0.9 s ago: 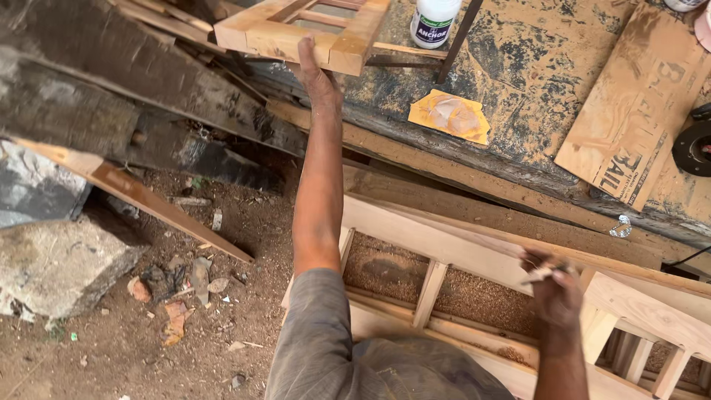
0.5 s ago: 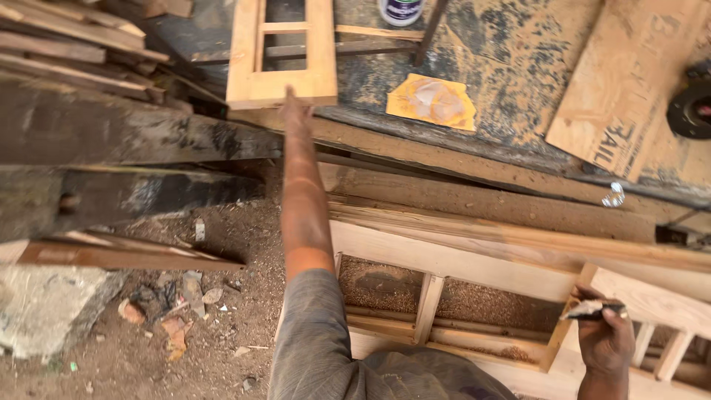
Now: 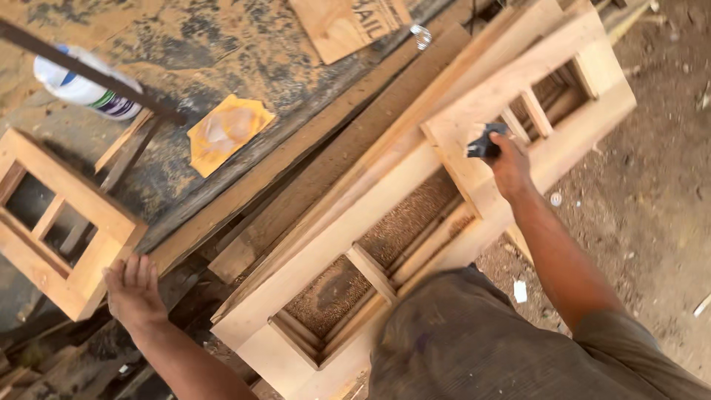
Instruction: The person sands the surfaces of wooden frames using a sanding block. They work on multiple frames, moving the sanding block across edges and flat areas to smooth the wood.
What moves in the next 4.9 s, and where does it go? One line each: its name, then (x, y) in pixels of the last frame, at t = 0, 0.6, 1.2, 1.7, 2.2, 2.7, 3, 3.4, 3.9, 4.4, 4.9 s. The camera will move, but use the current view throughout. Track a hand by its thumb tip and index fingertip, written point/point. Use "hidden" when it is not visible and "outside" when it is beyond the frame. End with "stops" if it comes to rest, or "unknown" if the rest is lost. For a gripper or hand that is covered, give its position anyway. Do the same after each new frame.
medium two-pane wooden frame: (533, 113) (533, 113) (524, 97) (512, 117) (489, 119) (400, 166) (408, 174) (383, 181) (369, 218) stops
small dark putty scraper: (485, 142) (489, 152) (600, 196) (609, 178) (614, 158) (621, 140) (582, 135) (513, 127) (448, 132) (422, 127) (412, 113)
left hand: (106, 272)/(124, 261) (423, 183)/(412, 172) (501, 173)/(490, 139) (496, 191)/(474, 160) (465, 154)/(436, 159) (321, 179)/(319, 180) (348, 192)/(344, 191) (418, 233)/(383, 210) (353, 248)/(330, 242) (325, 190)/(310, 186) (318, 191)/(309, 192)
right hand: (494, 132)/(488, 127) (501, 144)/(494, 143) (613, 196)/(609, 195) (621, 180)/(615, 178) (627, 158)/(619, 157) (641, 141)/(628, 136) (594, 135)/(588, 131) (525, 127)/(521, 121) (465, 136)/(456, 126) (429, 150)/(417, 138) (423, 119)/(411, 111)

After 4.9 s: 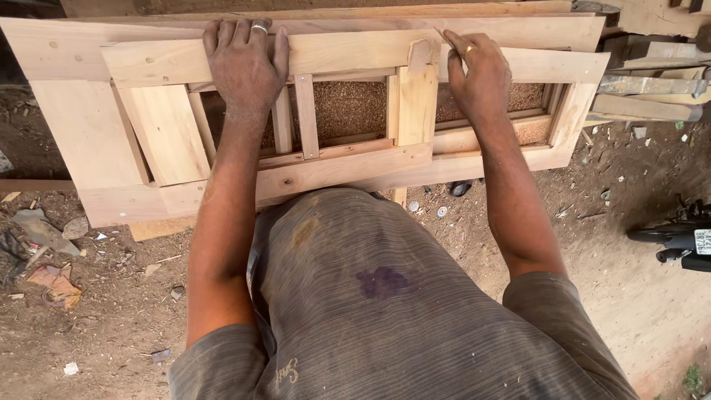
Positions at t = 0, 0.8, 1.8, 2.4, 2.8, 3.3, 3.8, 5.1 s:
small dark putty scraper: (447, 39) (424, 76) (446, 80) (431, 67) (440, 53) (440, 63) (482, 58) (469, 82)
right hand: (451, 56)/(447, 35) (431, 81)/(422, 65) (454, 97)/(439, 82) (447, 73)/(428, 62) (457, 61)/(434, 57) (461, 60)/(437, 67) (487, 70)/(474, 67) (471, 92)/(467, 93)

